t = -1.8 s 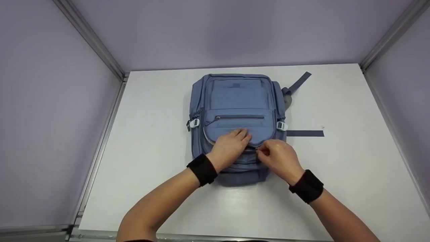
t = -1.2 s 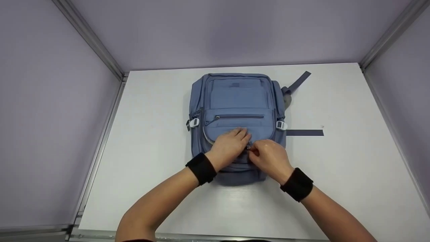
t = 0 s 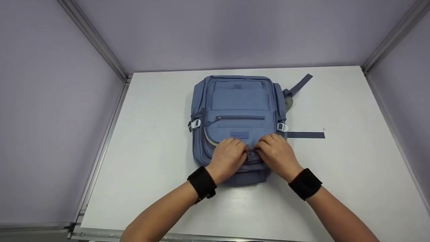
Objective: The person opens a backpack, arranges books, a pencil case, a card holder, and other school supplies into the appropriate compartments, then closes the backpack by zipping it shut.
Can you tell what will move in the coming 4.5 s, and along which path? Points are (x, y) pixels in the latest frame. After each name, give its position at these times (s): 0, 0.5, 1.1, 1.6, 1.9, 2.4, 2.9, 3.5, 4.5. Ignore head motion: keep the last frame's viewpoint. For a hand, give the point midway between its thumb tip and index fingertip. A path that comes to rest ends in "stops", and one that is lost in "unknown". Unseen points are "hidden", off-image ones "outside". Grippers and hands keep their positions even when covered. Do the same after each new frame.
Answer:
left hand: (245, 149) (234, 149) (219, 148) (218, 148) (218, 148) (216, 147) (206, 141) (201, 138) (200, 130)
right hand: (256, 146) (258, 146) (258, 146) (236, 146) (230, 147) (230, 145) (230, 144) (228, 144) (218, 139)

